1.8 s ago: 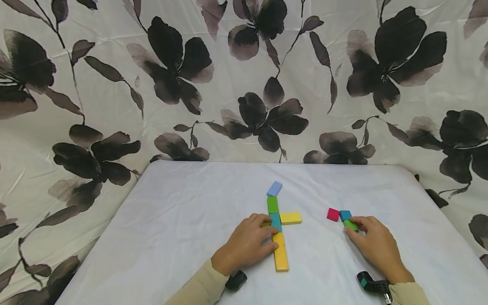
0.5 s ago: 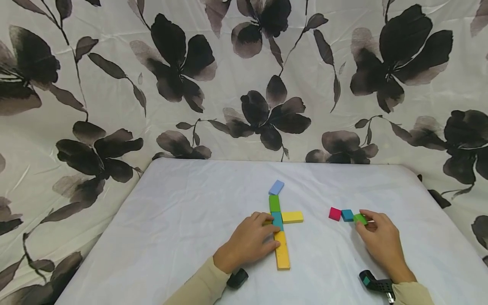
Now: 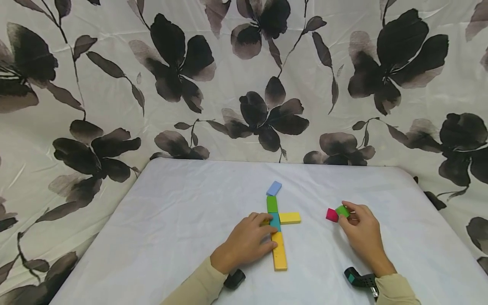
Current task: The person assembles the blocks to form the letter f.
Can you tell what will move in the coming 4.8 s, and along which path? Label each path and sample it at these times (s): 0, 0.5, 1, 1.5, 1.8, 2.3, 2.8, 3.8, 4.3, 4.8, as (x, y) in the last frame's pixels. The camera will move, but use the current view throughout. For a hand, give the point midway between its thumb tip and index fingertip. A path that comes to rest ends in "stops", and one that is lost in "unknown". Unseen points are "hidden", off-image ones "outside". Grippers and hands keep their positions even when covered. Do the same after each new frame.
small green square block: (342, 212) (330, 206) (321, 197) (312, 193) (307, 191) (303, 189) (299, 187) (292, 183) (292, 181) (290, 179)
right hand: (334, 208) (322, 202) (311, 194) (303, 190) (299, 189) (294, 187) (291, 184) (284, 182) (284, 180) (282, 178)

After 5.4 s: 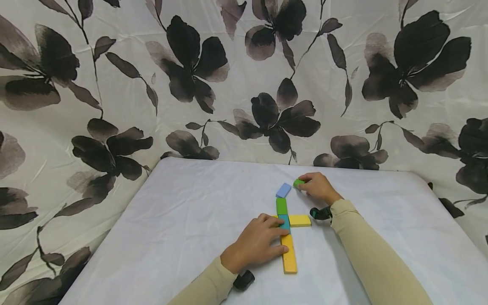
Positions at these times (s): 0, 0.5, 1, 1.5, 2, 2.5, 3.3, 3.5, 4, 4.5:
right hand: (290, 182) (289, 182) (289, 182) (289, 182) (288, 182) (288, 182) (297, 179) (305, 177) (320, 184) (331, 194)

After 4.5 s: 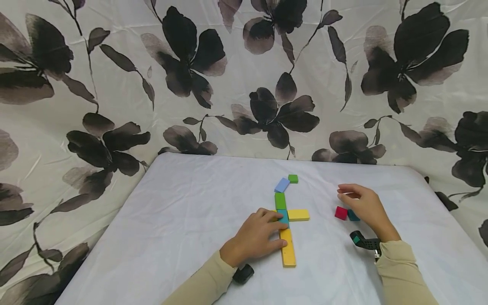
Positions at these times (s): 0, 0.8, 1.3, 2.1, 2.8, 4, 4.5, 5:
small teal square block: (353, 215) (353, 215) (353, 215) (354, 215) (355, 213) (358, 205) stops
right hand: (330, 189) (344, 198) (346, 204) (343, 209) (344, 210) (349, 202) stops

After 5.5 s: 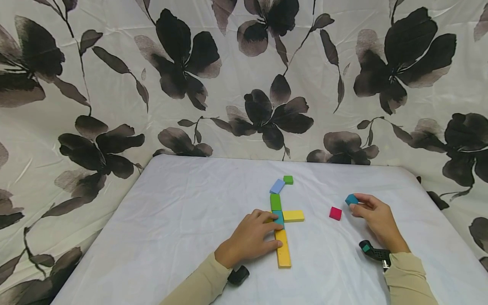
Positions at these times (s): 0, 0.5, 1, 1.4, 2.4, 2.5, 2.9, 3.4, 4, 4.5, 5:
small teal square block: (352, 200) (350, 200) (350, 200) (347, 199) (337, 200) (336, 200) (329, 199) (322, 196) (311, 189) (306, 185) (303, 183)
right hand: (342, 199) (341, 196) (339, 196) (338, 195) (329, 195) (328, 195) (320, 195) (312, 192) (302, 185) (297, 183) (295, 181)

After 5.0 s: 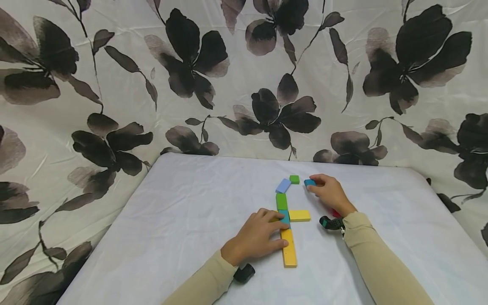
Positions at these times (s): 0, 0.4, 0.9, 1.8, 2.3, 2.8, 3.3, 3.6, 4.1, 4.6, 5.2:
right hand: (301, 181) (300, 179) (297, 180) (297, 178) (296, 178) (296, 178) (296, 179) (296, 179) (307, 180) (323, 189) (329, 200)

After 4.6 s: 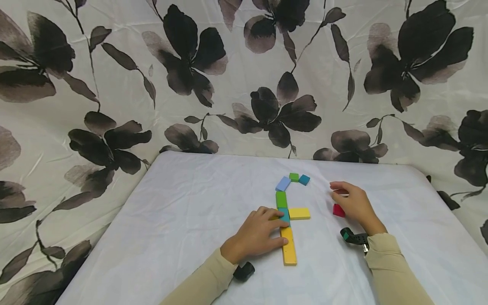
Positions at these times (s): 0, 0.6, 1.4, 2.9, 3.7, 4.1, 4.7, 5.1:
small red square block: (339, 210) (339, 210) (339, 210) (337, 201) (335, 200) (332, 197) (325, 192) (322, 190)
right hand: (323, 188) (329, 199) (330, 208) (328, 197) (325, 198) (321, 195) (313, 190) (309, 189)

